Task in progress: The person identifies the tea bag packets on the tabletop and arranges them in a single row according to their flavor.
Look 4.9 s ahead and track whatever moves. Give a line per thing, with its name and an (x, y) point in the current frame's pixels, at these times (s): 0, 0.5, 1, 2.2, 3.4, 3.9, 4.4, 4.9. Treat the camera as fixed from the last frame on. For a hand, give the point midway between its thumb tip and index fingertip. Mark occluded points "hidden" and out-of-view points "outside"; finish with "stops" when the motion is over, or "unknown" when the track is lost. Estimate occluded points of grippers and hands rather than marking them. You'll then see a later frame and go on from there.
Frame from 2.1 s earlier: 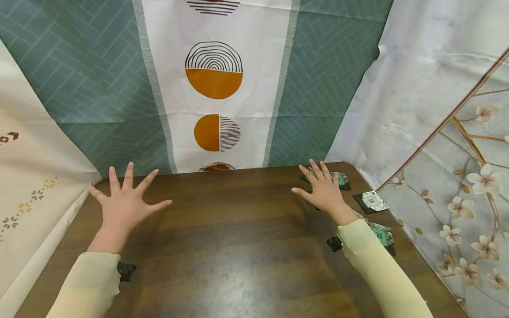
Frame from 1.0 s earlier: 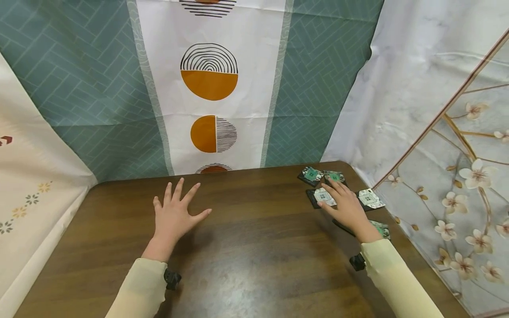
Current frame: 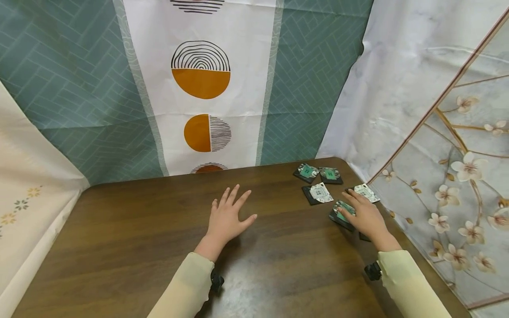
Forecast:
left hand: (251, 203) (271, 202) unknown
right hand: (339, 202) (341, 209) (340, 214) (338, 221) stops

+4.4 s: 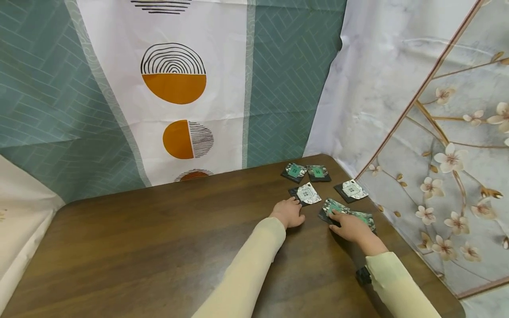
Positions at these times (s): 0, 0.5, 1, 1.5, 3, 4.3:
white tea bag packet: (305, 194) (302, 198) (298, 204) (290, 206) (260, 210) (210, 215)
left hand: (300, 212) (296, 219) (291, 223) (282, 226) (255, 232) (208, 239)

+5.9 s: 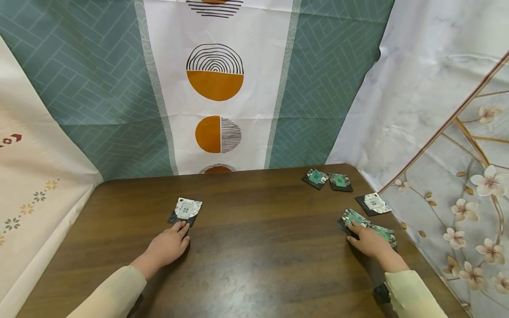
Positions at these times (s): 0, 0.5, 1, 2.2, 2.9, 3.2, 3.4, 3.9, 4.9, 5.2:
white tea bag packet: (185, 211) (162, 213) (152, 214) (135, 215) stops
white tea bag packet: (374, 204) (374, 204) (374, 204) (374, 204) (374, 204) (374, 204) (374, 204) (375, 204) (363, 199) (354, 197)
left hand: (186, 232) (163, 233) (153, 234) (136, 235) stops
right hand: (346, 231) (346, 231) (346, 231) (346, 228) (354, 205) (356, 201) (358, 202) (356, 207) (354, 206) (347, 204)

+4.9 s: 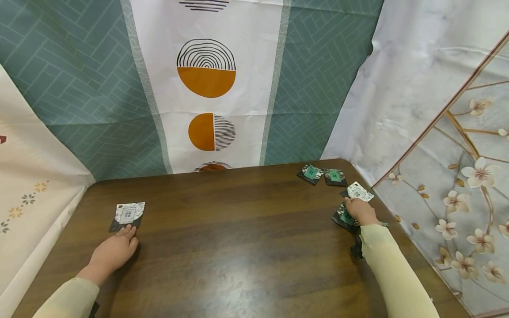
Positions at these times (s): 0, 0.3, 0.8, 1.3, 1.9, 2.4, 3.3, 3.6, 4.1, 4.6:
white tea bag packet: (357, 193) (349, 192) (335, 190) (322, 191) (304, 193) (285, 195) (243, 199) (229, 201) (209, 205) (190, 208)
right hand: (348, 201) (342, 199) (333, 198) (319, 202) (300, 206) (281, 210) (239, 216) (224, 219) (203, 224) (181, 229)

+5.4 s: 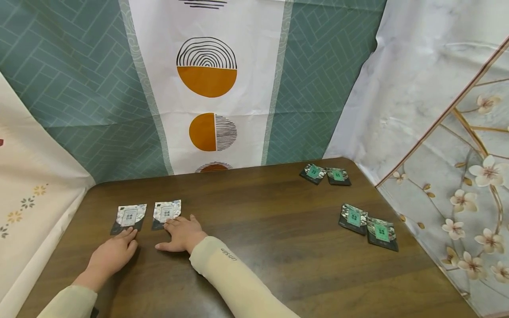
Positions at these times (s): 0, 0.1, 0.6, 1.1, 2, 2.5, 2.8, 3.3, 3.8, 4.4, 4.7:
right hand: (156, 236) (152, 237) (149, 239) (151, 236) (175, 213) (212, 208) (237, 210) (279, 217) (319, 226) (345, 233) (345, 234)

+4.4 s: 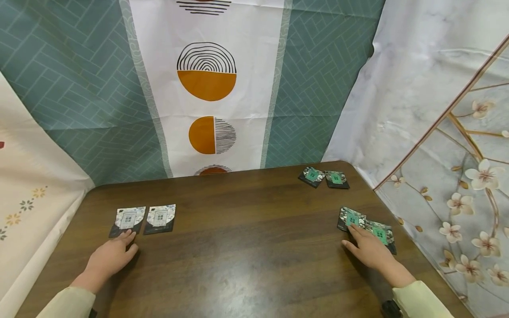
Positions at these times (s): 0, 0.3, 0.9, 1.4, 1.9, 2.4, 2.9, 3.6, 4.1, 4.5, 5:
green tea bag packet: (352, 221) (352, 221) (344, 219) (328, 217) (308, 215) (285, 212) (263, 211) (235, 210) (217, 211) (205, 211) (198, 212)
right hand: (343, 235) (343, 236) (337, 235) (323, 234) (303, 233) (281, 232) (259, 231) (232, 227) (212, 228) (201, 229) (192, 231)

